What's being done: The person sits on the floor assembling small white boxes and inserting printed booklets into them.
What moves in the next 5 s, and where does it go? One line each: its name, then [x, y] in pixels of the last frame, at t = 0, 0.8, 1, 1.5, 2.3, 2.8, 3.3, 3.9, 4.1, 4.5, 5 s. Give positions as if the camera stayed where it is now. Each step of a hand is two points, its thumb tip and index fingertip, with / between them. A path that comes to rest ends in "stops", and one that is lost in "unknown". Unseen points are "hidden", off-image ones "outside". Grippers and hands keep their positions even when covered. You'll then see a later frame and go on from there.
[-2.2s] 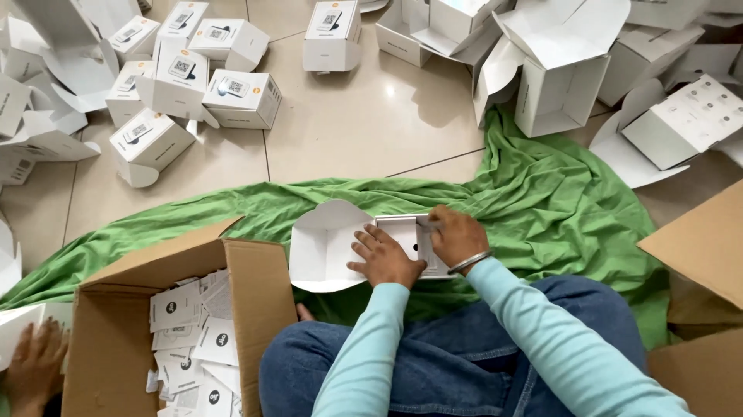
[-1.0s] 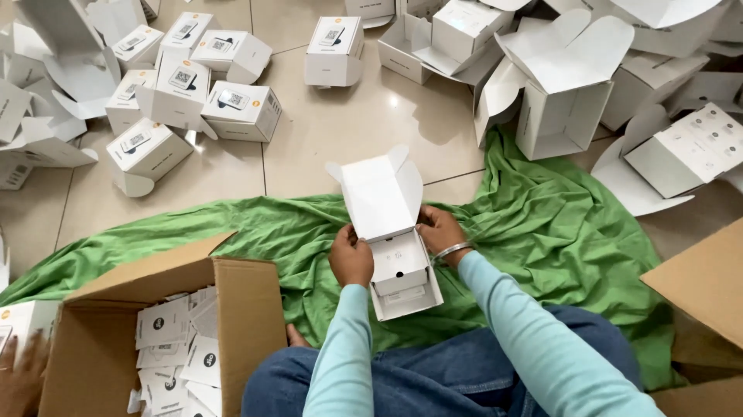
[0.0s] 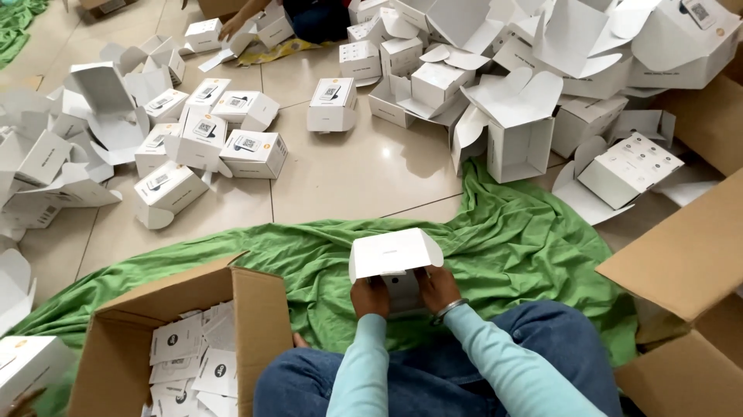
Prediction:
left hand: [376, 271]/[375, 269] [373, 278]/[372, 270] [373, 273]/[369, 257] [375, 275]/[373, 273] [373, 275]/[368, 269] [386, 272]/[373, 268] [360, 286]/[364, 289] [373, 260]/[378, 263] [386, 274]/[380, 266] stops
right hand: [416, 267]/[415, 262] [421, 273]/[418, 266] [424, 275]/[422, 269] [422, 274]/[422, 268] [423, 279]/[426, 275] [421, 281]/[429, 274] [437, 279]/[444, 268] [436, 248]/[427, 249] [427, 260]/[426, 262] [414, 270]/[420, 265] [428, 259]/[423, 259]

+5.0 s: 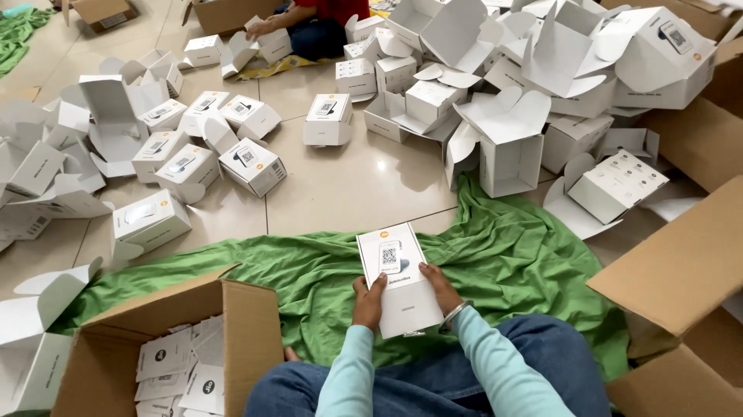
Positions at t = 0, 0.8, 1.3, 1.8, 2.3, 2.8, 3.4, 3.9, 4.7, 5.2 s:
white product box with insert: [398, 279] [383, 274] [396, 278] [379, 274] [311, 77] [303, 78] stops
left hand: [382, 276]/[370, 277] [374, 269]/[354, 273] [382, 269]/[367, 276] [331, 240]/[343, 259] [300, 230]/[322, 236] [388, 241]/[393, 248] [689, 322]/[684, 325] [705, 352]/[689, 356] [454, 243]/[457, 245] [443, 237]/[445, 228]
right hand: [422, 266]/[418, 267] [408, 275]/[421, 255] [415, 278]/[413, 280] [386, 240]/[377, 247] [343, 169]/[346, 180] [419, 239]/[417, 244] [708, 330]/[694, 329] [712, 339]/[699, 336] [475, 214]/[474, 211] [445, 202]/[457, 189]

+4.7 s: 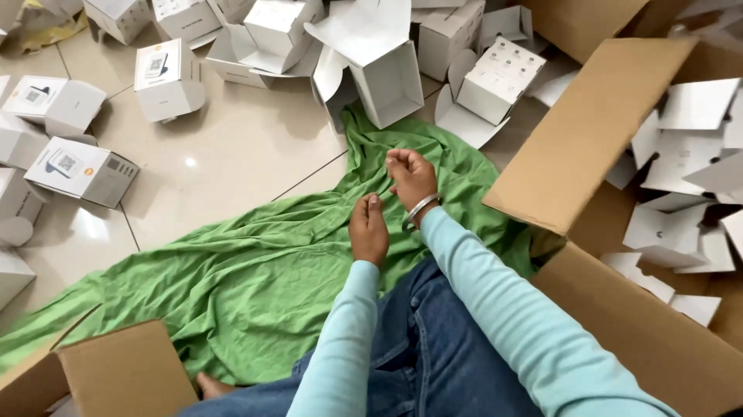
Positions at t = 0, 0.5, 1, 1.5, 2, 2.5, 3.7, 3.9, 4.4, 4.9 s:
empty open white box: [381, 70] [381, 70] [330, 142] [256, 272] [257, 286] [259, 286] [179, 349] stops
left hand: [375, 199]/[380, 199] [365, 190]/[365, 178] [309, 206]/[323, 201] [277, 308]/[263, 286] [253, 289]/[240, 290] [247, 290]/[237, 300] outside outside outside outside
right hand: [391, 158]/[389, 155] [357, 149]/[367, 129] [333, 194]/[336, 173] [328, 259]/[314, 260] [300, 290]/[297, 285] [297, 288]/[295, 283] outside outside outside outside

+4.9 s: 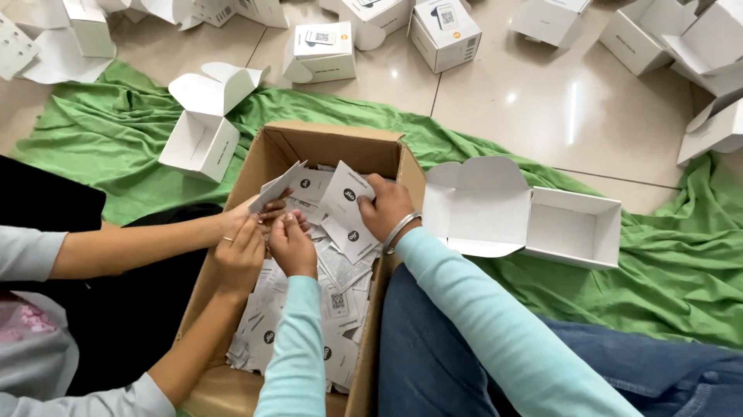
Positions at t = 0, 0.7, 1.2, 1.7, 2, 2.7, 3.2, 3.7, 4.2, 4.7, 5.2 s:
bunch of white Jio booklets: [347, 195] [347, 193] [350, 184] [353, 178] [353, 184] [361, 179] [363, 178] [367, 212] stops
single white Jio booklet: hidden hidden hidden [335, 232] [350, 262] [334, 215] [322, 216] [285, 230] hidden hidden hidden
left hand: [307, 210]/[315, 210] [311, 240]/[279, 224] [354, 234]/[340, 236] [312, 238]/[311, 233] [342, 239]/[332, 248] [330, 224]/[334, 225] [324, 231]/[318, 225] [300, 224]/[317, 228] [345, 264]/[337, 270] [346, 236]/[337, 244] [331, 229]/[325, 229]
right hand: [360, 198]/[363, 185] [360, 197]/[362, 177] [367, 187]/[374, 165] [377, 181]/[380, 162] [379, 180]/[376, 164] [385, 177]/[382, 162] [387, 178]/[384, 162] [384, 195]/[383, 190] [385, 190]/[385, 179] [381, 199]/[378, 187] [381, 199]/[380, 190]

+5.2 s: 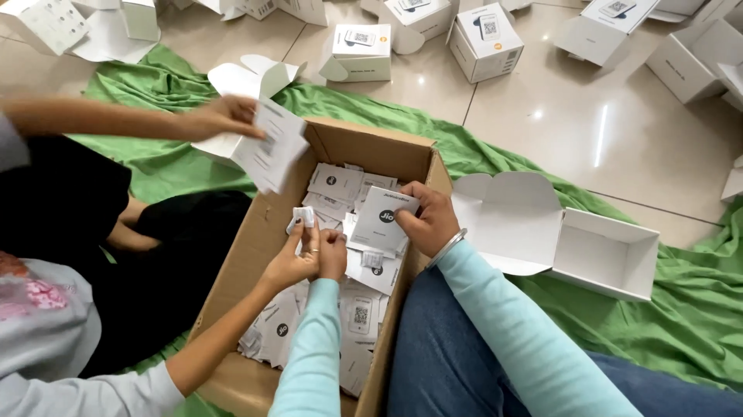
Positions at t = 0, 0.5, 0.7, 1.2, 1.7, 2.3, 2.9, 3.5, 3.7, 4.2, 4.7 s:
bunch of white Jio booklets: [384, 219] [390, 210] [387, 211] [383, 215] [379, 224] [311, 280] [338, 220] [336, 224] [337, 225] [347, 216] [337, 232]
single white Jio booklet: hidden [339, 217] [334, 228] [320, 256] [297, 296] [297, 296] [297, 296] [262, 285] hidden hidden hidden
left hand: [346, 238]/[340, 237] [313, 226]/[314, 213] [351, 265]/[325, 253] [306, 240]/[298, 234] [305, 260]/[303, 244] [290, 264]/[287, 259] [309, 269]/[277, 252] [305, 253]/[296, 265] [326, 281]/[305, 257] [313, 247]/[312, 241] [316, 237]/[325, 236]
right hand: [400, 212]/[399, 203] [406, 205]/[405, 193] [401, 205]/[401, 196] [398, 211]/[398, 199] [388, 220]/[387, 206] [322, 272]/[317, 263] [353, 217]/[358, 209] [352, 220]/[356, 212] [351, 221]/[355, 212] [367, 213]/[372, 201] [354, 230]/[367, 218]

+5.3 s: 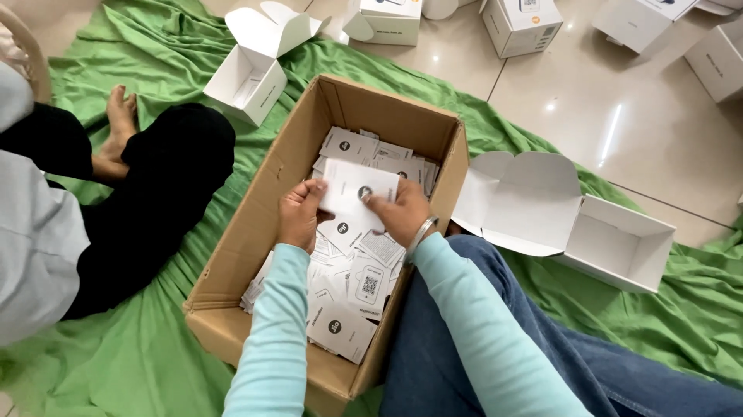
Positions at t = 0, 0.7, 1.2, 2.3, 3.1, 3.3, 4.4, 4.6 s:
bunch of white Jio booklets: [359, 192] [410, 153] [381, 173] [369, 177] [386, 168] [394, 160] [373, 171] [371, 173]
left hand: [324, 185]/[329, 183] [356, 214]/[338, 219] [373, 203]/[360, 207] [372, 201]/[363, 206] [337, 192]/[322, 181] [393, 198]/[383, 191] [333, 188]/[329, 184] [339, 180]/[336, 178]
right hand: [368, 194]/[372, 187] [414, 162]/[422, 156] [387, 181]/[391, 172] [379, 186]/[385, 177] [394, 178]/[401, 169] [400, 176]/[404, 165] [379, 183]/[380, 181] [378, 183]/[378, 188]

